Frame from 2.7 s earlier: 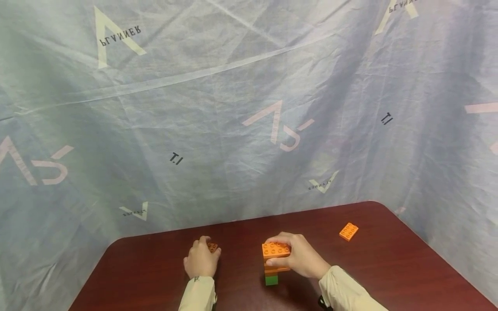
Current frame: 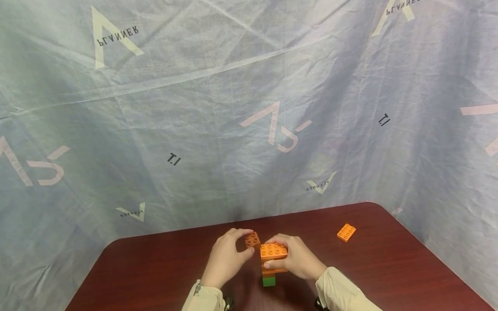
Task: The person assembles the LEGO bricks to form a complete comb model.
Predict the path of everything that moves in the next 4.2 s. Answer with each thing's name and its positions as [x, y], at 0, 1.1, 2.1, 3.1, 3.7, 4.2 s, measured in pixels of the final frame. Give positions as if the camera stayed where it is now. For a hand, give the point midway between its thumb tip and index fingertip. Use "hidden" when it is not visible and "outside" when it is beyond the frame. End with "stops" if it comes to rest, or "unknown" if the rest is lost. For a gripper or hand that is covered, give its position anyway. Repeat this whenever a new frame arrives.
brown square LEGO brick: [251, 240] [265, 245] stops
left hand: [254, 242] [269, 247] stops

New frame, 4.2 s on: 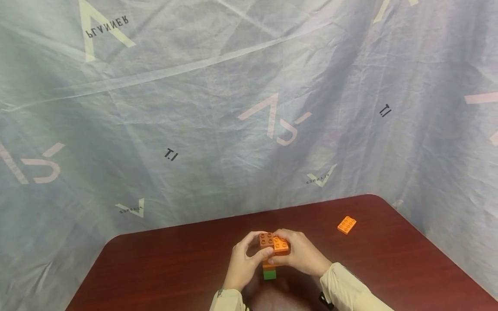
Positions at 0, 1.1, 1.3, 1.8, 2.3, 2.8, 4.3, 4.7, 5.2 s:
flat orange LEGO plate: [347, 225] [347, 225] [347, 225] [347, 225] [346, 226] [346, 227] [336, 233] [325, 231] [306, 226]
right hand: [268, 253] [296, 244] [305, 241] [332, 228] [345, 226] [348, 227] [334, 235] [322, 233] [302, 228]

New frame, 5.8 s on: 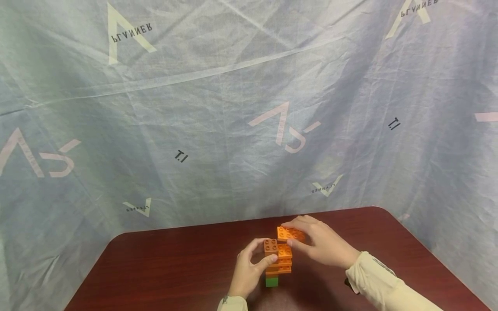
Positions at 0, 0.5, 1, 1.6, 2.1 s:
flat orange LEGO plate: [291, 234] [279, 239] stops
right hand: [284, 234] [271, 241] stops

